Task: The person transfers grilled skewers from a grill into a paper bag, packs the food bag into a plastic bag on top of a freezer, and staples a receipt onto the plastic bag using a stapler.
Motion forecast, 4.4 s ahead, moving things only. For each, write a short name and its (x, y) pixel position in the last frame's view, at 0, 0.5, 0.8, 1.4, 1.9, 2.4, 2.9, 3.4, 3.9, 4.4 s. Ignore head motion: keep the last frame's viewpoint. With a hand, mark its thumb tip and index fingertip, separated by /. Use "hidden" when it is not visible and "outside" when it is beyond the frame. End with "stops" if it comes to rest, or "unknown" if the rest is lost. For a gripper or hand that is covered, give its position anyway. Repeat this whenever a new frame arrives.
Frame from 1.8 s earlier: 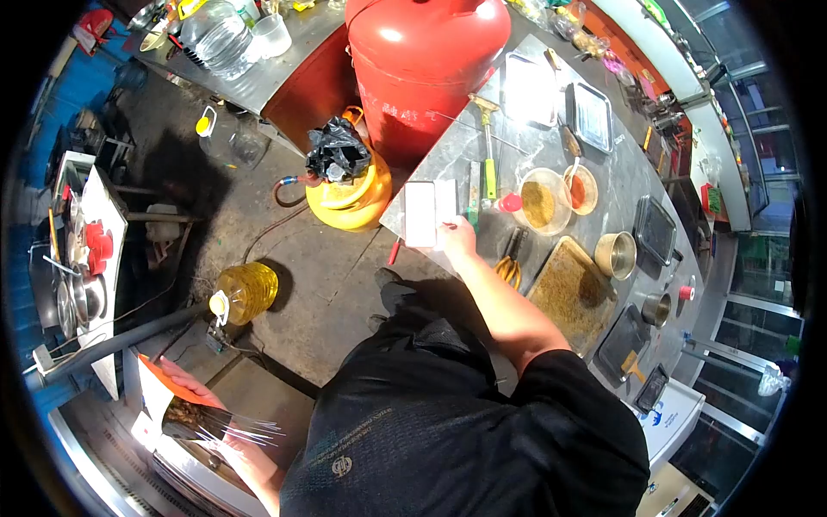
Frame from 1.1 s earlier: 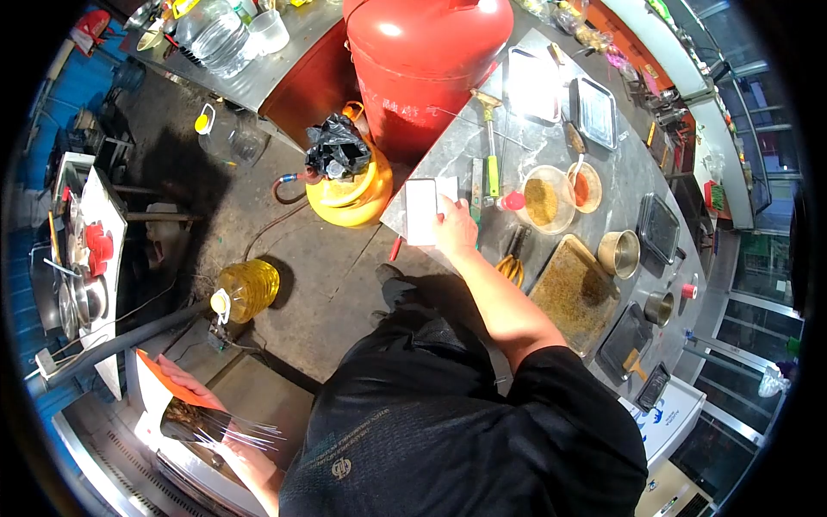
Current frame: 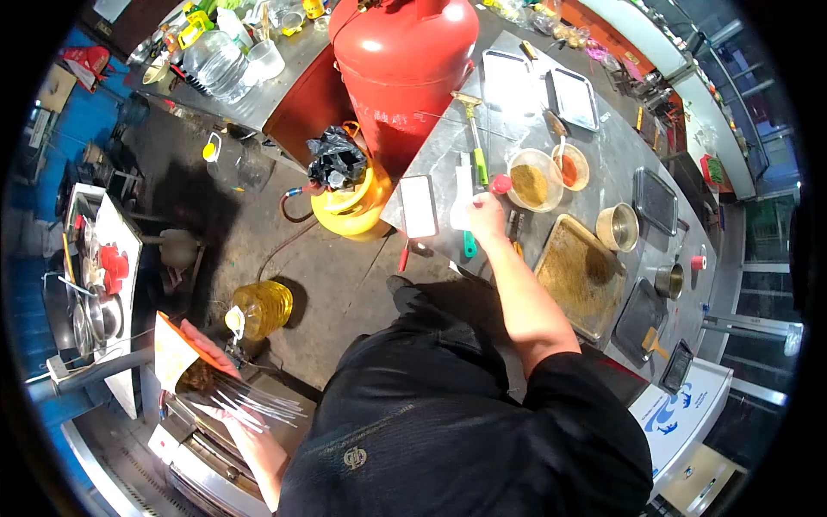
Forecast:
orange printed paper bag of skewers: (187, 359) (442, 353) (620, 412) (657, 465) (692, 454) (701, 451) (685, 462) (684, 459) (684, 454) (696, 452)
white paper receipt: (463, 199) (566, 386) (608, 447) (647, 484) (667, 469) (683, 461) (673, 470) (670, 473) (672, 464) hidden
left hand: (174, 370)/(179, 326) (397, 352)/(448, 323) (633, 393)/(639, 395) (661, 466)/(652, 468) (690, 460)/(695, 453) (700, 453)/(697, 454) (682, 465)/(681, 464) (680, 465)/(679, 463) (680, 459)/(678, 455) (697, 414)/(695, 407)
right hand: (470, 207)/(474, 202) (570, 394)/(591, 371) (611, 448)/(606, 444) (649, 477)/(646, 478) (674, 466)/(671, 463) (687, 459)/(684, 459) (675, 471)/(671, 470) (670, 474)/(669, 474) (672, 465)/(671, 464) (692, 454)/(691, 455)

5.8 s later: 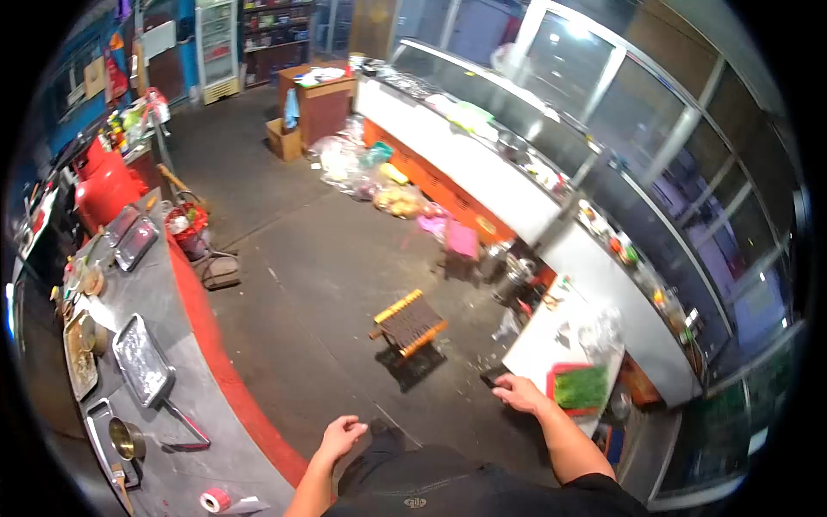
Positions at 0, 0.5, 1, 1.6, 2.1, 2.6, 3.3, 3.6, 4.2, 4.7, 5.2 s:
white printed paper food bag: hidden hidden (302, 49) (310, 54) (281, 56) (245, 62) (260, 203) (295, 375) outside hidden hidden
left hand: (363, 428)/(356, 421) (253, 288)/(251, 291) (224, 213)/(225, 216) (222, 118)/(220, 123) (253, 118)/(252, 125) (284, 155)/(284, 167) (281, 239)/(282, 255) (360, 382)/(356, 387) unknown
right hand: (495, 394)/(497, 389) (401, 296)/(404, 297) (305, 119)/(305, 122) (322, 72)/(329, 72) (309, 76)/(313, 75) (241, 86)/(239, 85) (265, 226)/(265, 258) (292, 390)/(299, 402) outside unknown

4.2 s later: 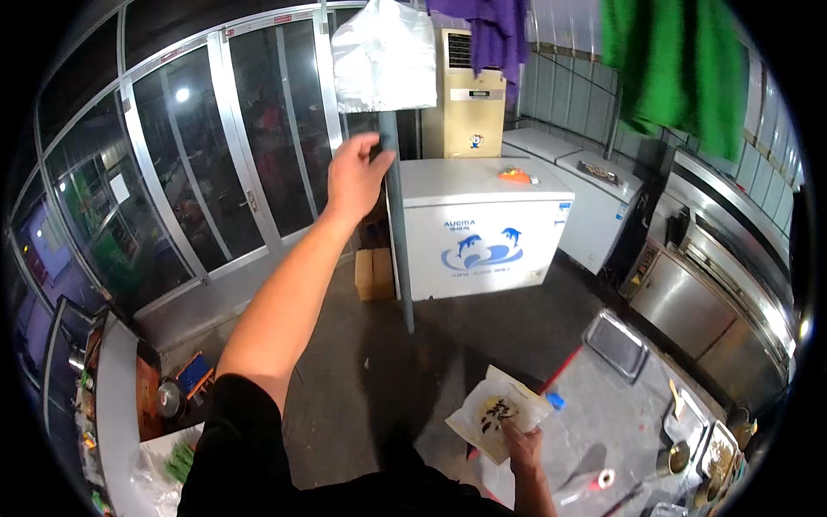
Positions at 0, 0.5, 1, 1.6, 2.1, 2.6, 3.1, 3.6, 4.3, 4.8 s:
white printed paper food bag: (498, 414) (488, 268) (485, 199) (486, 183) stops
clear plastic bag: (384, 58) (395, 75) (393, 78) (390, 81) (437, 60) (448, 65) (502, 158) (481, 152) (459, 146) (460, 150)
left hand: (392, 159)/(377, 142) (373, 87)/(373, 82) (337, 113)/(334, 110) (436, 75)/(436, 83) (462, 55)/(458, 67) (471, 92)/(472, 98) (492, 171)/(490, 174) (464, 164)/(465, 167) (442, 153)/(443, 156) (439, 163)/(438, 168)
right hand: (503, 424)/(507, 412) (497, 282)/(501, 278) (490, 204)/(490, 207) (474, 187)/(481, 183) (492, 102)/(475, 105) (433, 107)/(423, 109) (499, 178)/(499, 182) (507, 163)/(493, 167) (476, 161)/(474, 163) (481, 161)/(473, 168)

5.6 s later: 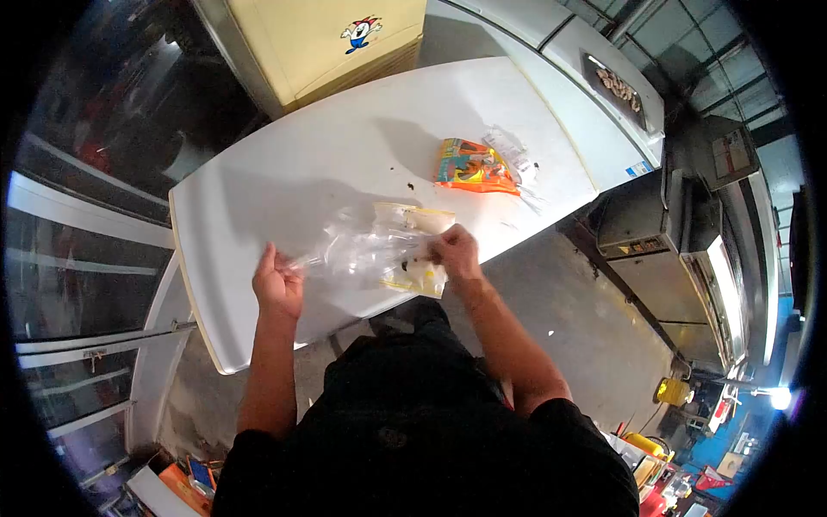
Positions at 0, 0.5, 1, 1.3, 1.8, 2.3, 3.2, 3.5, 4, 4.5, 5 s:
orange printed paper bag of skewers: (476, 168) (476, 168) (476, 168) (476, 168) (476, 168) (476, 168) (395, 181) (444, 149) (444, 149) (364, 206) (373, 175)
white printed paper food bag: (415, 251) (415, 251) (417, 253) (414, 285) (362, 236) (404, 184) (404, 184) (388, 198) (368, 216) (354, 230) (349, 198)
clear plastic bag: (362, 252) (344, 238) (298, 198) (350, 231) (363, 245) (376, 214) (389, 204) (405, 207) (404, 209) (363, 221) (373, 202)
left hand: (279, 244)/(281, 249) (337, 248)/(318, 226) (278, 206)/(286, 211) (316, 236)/(323, 239) (338, 305)/(346, 301) (345, 272)/(346, 269) (403, 266)/(404, 263) (429, 227)/(415, 201) (425, 170)/(425, 170) (379, 285)/(374, 287) (394, 251)/(398, 252)
right hand: (427, 239)/(436, 244) (390, 206)/(401, 205) (436, 247)/(445, 236) (403, 264)/(385, 257) (396, 222)/(390, 222) (507, 200)/(524, 177) (433, 227)/(435, 224) (453, 264)/(446, 241) (428, 250)/(423, 258) (411, 215)/(411, 196) (415, 231)/(405, 235)

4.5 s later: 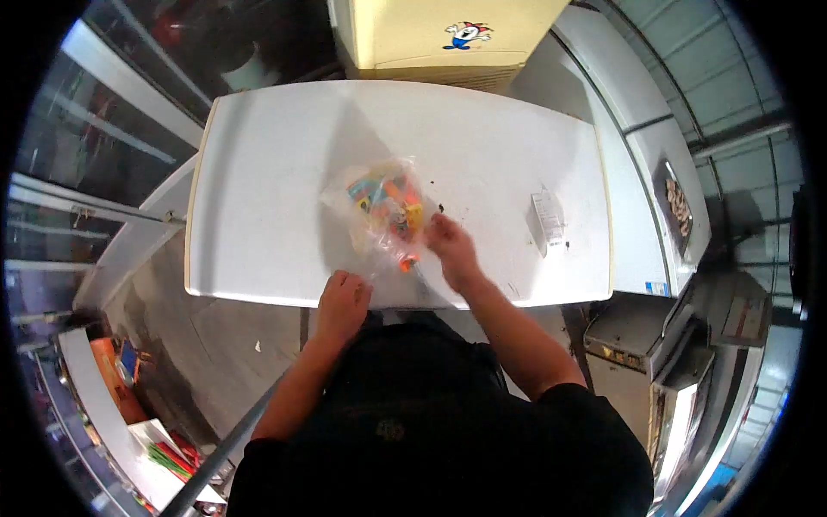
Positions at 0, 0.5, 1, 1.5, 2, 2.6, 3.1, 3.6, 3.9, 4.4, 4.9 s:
orange printed paper bag of skewers: (388, 211) (416, 185) (430, 242) (428, 230) (429, 237) (428, 223) stops
white printed paper food bag: (368, 222) (382, 191) (425, 217) (424, 214) (431, 207) (424, 209) stops
clear plastic bag: (381, 220) (394, 208) (421, 229) (423, 226) (429, 222) (431, 220) (425, 221) (424, 216) (425, 223) (418, 220) (420, 213)
left hand: (366, 287)/(362, 286) (395, 265)/(398, 267) (418, 287)/(417, 282) (408, 292)/(412, 271) (406, 258)/(404, 240) (410, 268)/(406, 259) (402, 268)/(402, 274) (460, 273)/(462, 260) (415, 270)/(411, 259) (407, 270)/(408, 270) (458, 285)/(450, 274)
right hand: (429, 237)/(437, 217) (424, 254)/(413, 253) (447, 281)/(446, 271) (430, 280)/(434, 263) (447, 264)/(438, 247) (467, 244)/(475, 233) (501, 237)/(502, 226) (460, 261)/(474, 209) (473, 256)/(489, 219) (483, 240)/(483, 223) (460, 280)/(432, 266)

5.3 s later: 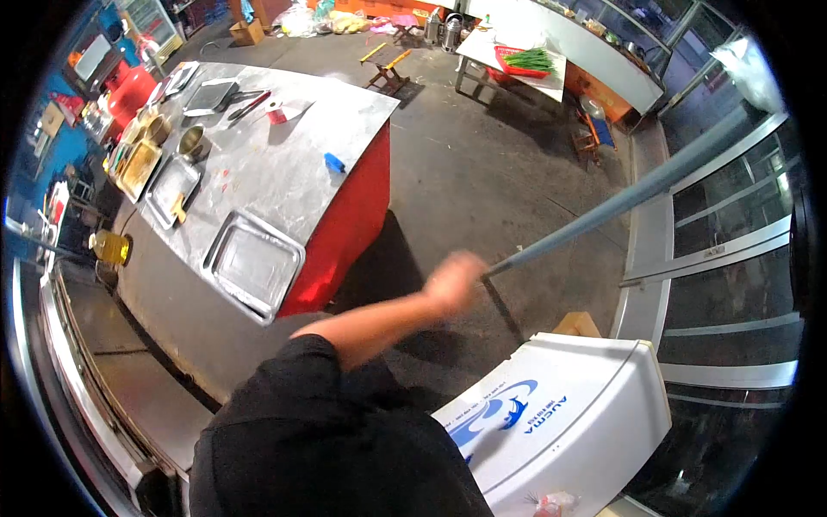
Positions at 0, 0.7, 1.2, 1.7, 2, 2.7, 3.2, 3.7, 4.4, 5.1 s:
white paper receipt: outside outside outside outside outside outside (552, 496) (556, 505) (565, 487) (569, 480)
blue stapler: (335, 163) (433, 253) outside outside outside outside outside outside outside (566, 514)
left hand: (471, 295)/(478, 276) (433, 255)/(441, 249) outside (548, 509)/(560, 507) (558, 512)/(561, 507) (555, 498)/(563, 498) (568, 496)/(565, 482) (555, 498)/(558, 499) (560, 495)/(555, 489) (563, 488)/(560, 485)
right hand: (538, 514)/(557, 508) (454, 503)/(463, 505) outside outside outside outside/(550, 513) (544, 509)/(548, 508) (556, 513)/(549, 514) outside (560, 512)/(575, 506)

